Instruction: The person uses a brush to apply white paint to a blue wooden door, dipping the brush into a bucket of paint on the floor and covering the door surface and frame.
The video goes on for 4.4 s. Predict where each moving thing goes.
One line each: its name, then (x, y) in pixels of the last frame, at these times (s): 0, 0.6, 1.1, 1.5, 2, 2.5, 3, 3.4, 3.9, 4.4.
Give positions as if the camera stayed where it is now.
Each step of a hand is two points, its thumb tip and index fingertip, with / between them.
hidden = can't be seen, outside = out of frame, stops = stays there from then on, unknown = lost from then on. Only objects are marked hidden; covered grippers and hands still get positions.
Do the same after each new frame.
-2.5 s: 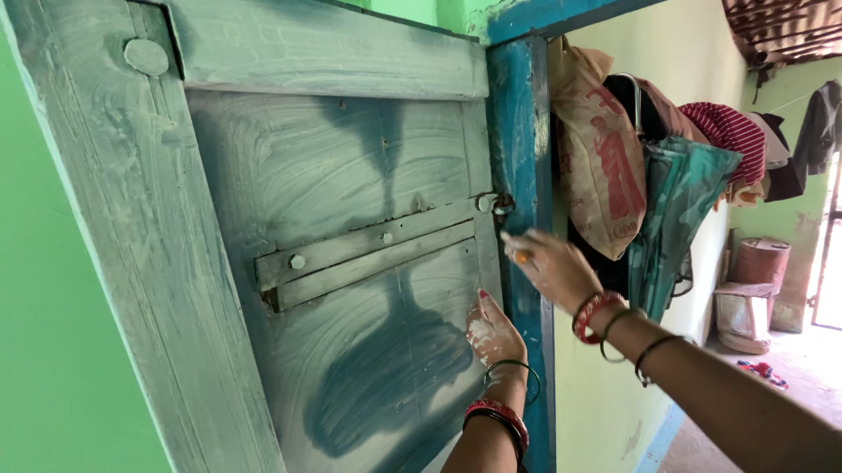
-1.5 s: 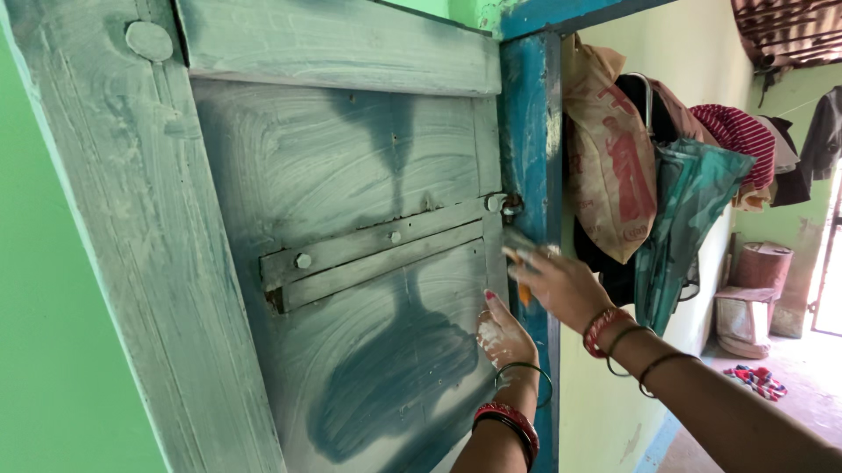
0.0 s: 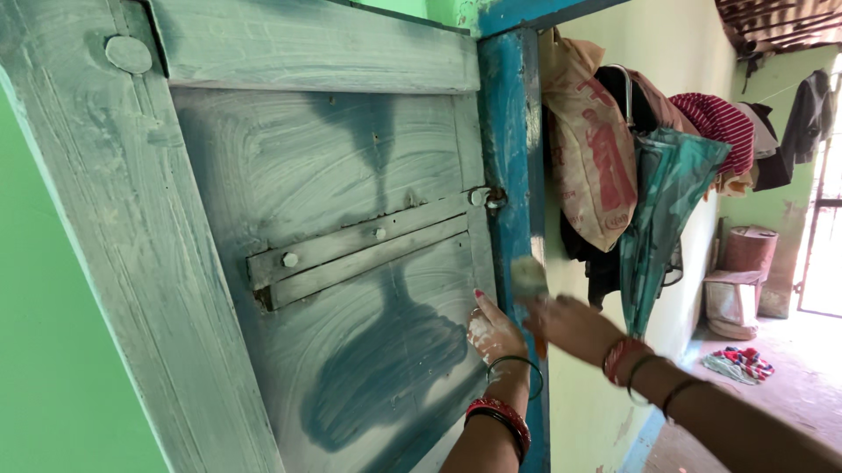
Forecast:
paintbrush with orange handle: (533, 300) (523, 318) (531, 246) (526, 327) (519, 325) (521, 242) (524, 336) (513, 313) (524, 231) (535, 345)
left hand: (477, 292)/(498, 311) (494, 301)/(477, 286) (483, 298)/(487, 315) (486, 300)/(502, 326) (487, 298)/(494, 316) (488, 296)/(494, 315) (494, 299)/(509, 323) (495, 305)/(507, 311) (495, 302)/(493, 307) (493, 308)/(494, 315)
right hand: (547, 330)/(531, 320) (521, 326)/(515, 318) (528, 258)/(524, 247) (530, 337)/(519, 324) (521, 331)/(518, 328) (515, 249)/(511, 240) (523, 348)/(512, 331) (516, 320)/(512, 321) (537, 250)/(520, 236) (552, 383)/(541, 364)

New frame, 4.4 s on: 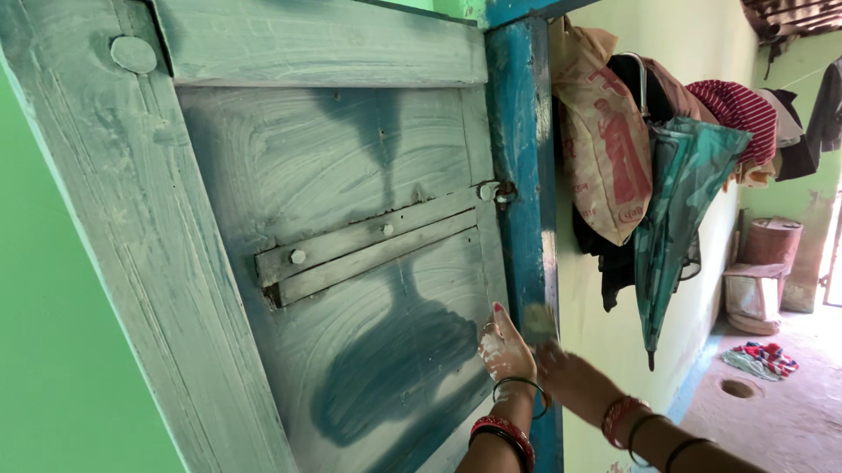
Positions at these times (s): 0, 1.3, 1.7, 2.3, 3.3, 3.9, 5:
paintbrush with orange handle: (539, 342) (507, 93) (511, 136) (531, 218) (530, 290) (516, 71) (553, 301)
left hand: (496, 304)/(497, 312) (509, 234)/(508, 232) (512, 220)/(499, 214) (515, 253)/(507, 250) (502, 266)/(503, 269) (525, 252)/(515, 244) (523, 323)/(521, 319)
right hand: (556, 380)/(545, 361) (512, 107)/(509, 102) (532, 157)/(498, 144) (539, 251)/(520, 230) (525, 301)/(529, 298) (509, 80)/(506, 81) (551, 300)/(554, 291)

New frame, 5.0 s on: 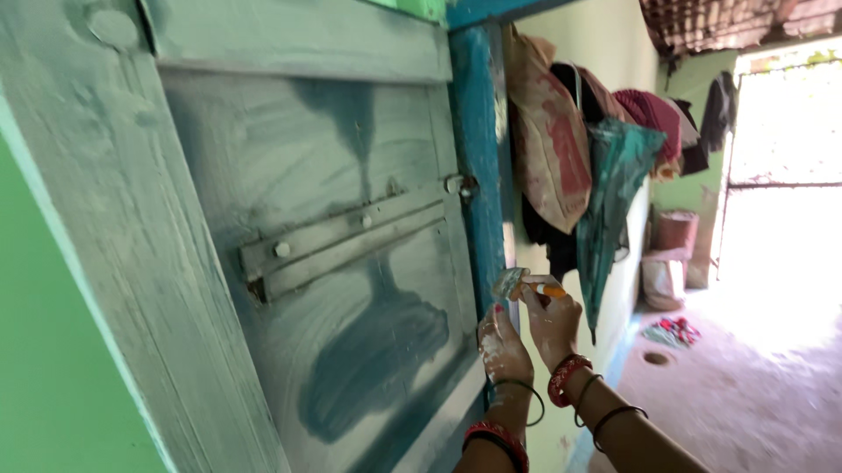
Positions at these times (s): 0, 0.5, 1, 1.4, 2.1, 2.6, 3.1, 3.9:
paintbrush with orange handle: (526, 286) (551, 374) (590, 457) outside outside outside outside outside
left hand: (499, 310)/(496, 307) (523, 368)/(511, 365) (559, 438)/(545, 438) outside outside outside outside outside
right hand: (525, 286)/(527, 278) (538, 366)/(539, 372) (573, 449)/(571, 454) outside outside outside outside outside

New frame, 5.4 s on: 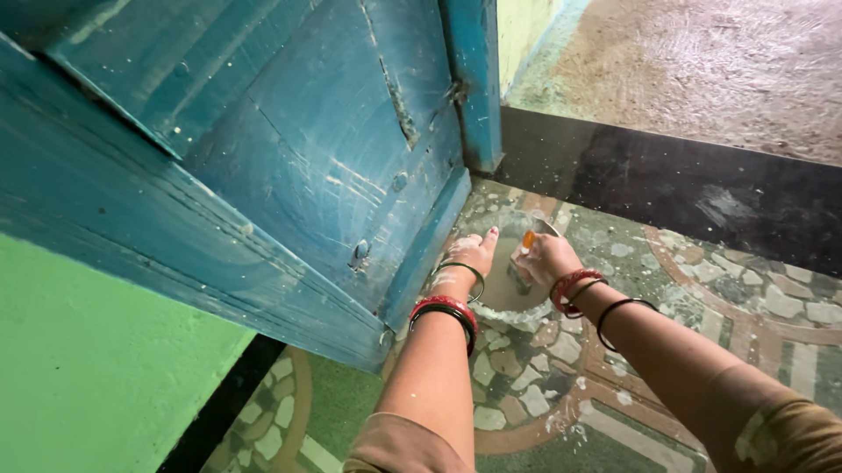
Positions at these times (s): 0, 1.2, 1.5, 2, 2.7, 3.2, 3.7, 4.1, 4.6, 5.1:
paintbrush with orange handle: (524, 258) (521, 216) (537, 212) (541, 206) (573, 206) (580, 199) (556, 196) (540, 210) (557, 215) (589, 208)
left hand: (493, 231)/(480, 241) (498, 214)/(482, 227) (504, 209)/(488, 223) (507, 213)/(487, 222) (510, 223)/(488, 231) (511, 223)/(490, 232) (511, 204)/(487, 213) (498, 199)/(481, 209) (494, 206)/(477, 217) (496, 212)/(481, 223)
right hand: (514, 256)/(527, 268) (517, 212)/(529, 211) (533, 205)/(551, 215) (540, 201)/(555, 207) (578, 198)/(578, 190) (583, 189)/(583, 184) (558, 183)/(562, 180) (539, 187)/(558, 193) (556, 185)/(570, 197) (596, 177)/(614, 187)

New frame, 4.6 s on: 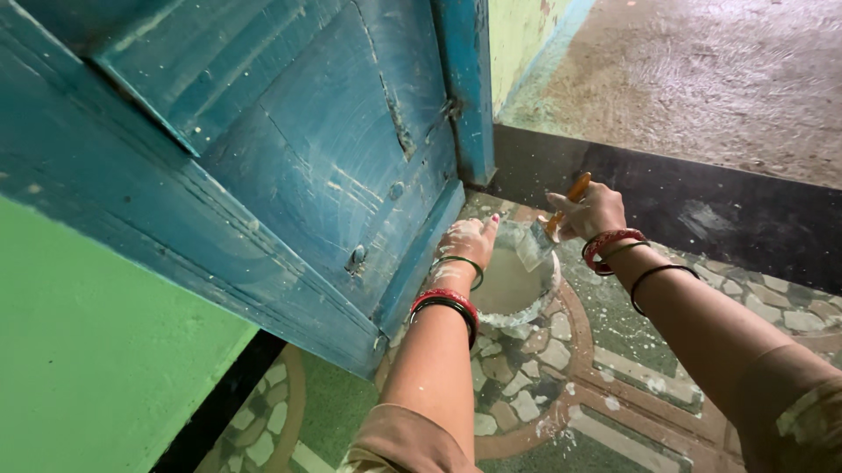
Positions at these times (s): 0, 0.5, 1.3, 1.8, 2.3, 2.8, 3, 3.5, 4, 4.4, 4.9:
paintbrush with orange handle: (553, 225) (583, 219) (566, 207) (547, 210) (543, 212) (540, 188) (537, 183) (529, 181) (523, 188) (519, 193) (527, 200)
left hand: (493, 216)/(477, 227) (495, 222)/(481, 233) (492, 211)/(479, 226) (497, 209)/(480, 221) (527, 228)/(502, 183) (541, 199)/(518, 181) (539, 194)/(518, 181) (527, 192)/(520, 187) (511, 192)/(512, 188) (511, 200)/(511, 199) (532, 226)/(521, 202)
right hand: (551, 197)/(564, 208) (589, 190)/(607, 200) (575, 174)/(590, 182) (553, 173)/(567, 181) (547, 174)/(560, 183) (520, 179)/(547, 184) (520, 178)/(544, 183) (512, 187)/(539, 182) (511, 196)/(530, 189) (511, 203)/(527, 196) (515, 205)/(522, 213)

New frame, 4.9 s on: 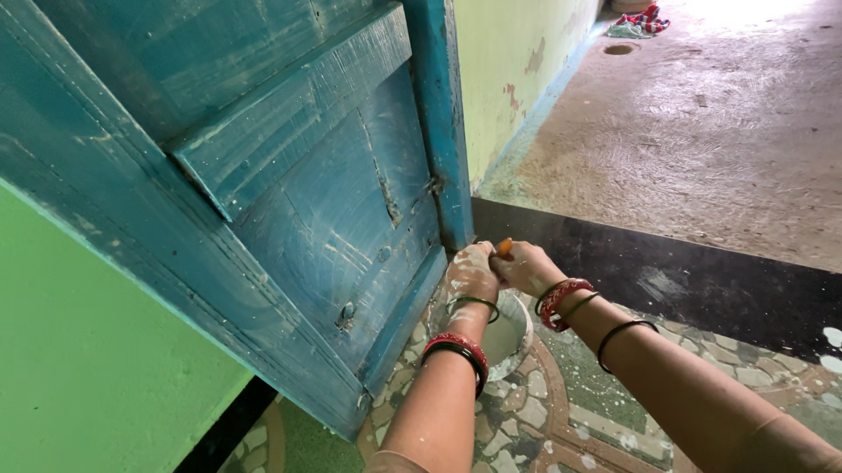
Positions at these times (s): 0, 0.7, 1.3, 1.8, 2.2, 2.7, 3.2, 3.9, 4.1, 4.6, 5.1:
paintbrush with orange handle: (501, 255) (498, 244) (490, 252) (494, 247) (500, 238) (500, 244) (502, 246) (519, 260) (518, 260) (508, 260) (508, 268)
left hand: (505, 276)/(495, 255) (501, 266)/(491, 242) (494, 249)/(483, 244) (498, 251)/(490, 250) (501, 248)/(494, 246) (497, 256)/(495, 253) (497, 266)/(494, 263) (519, 280)/(503, 261) (520, 276)/(502, 263) (505, 278)/(498, 275) (511, 285)/(480, 253)
right hand: (490, 258)/(497, 266) (492, 249)/(502, 253) (490, 239)/(489, 233) (487, 240)/(499, 241) (491, 233)/(506, 237) (487, 238)/(504, 240) (487, 241)/(505, 249) (510, 236)/(519, 258) (509, 238)/(516, 259) (506, 236)/(510, 256) (501, 255)/(510, 267)

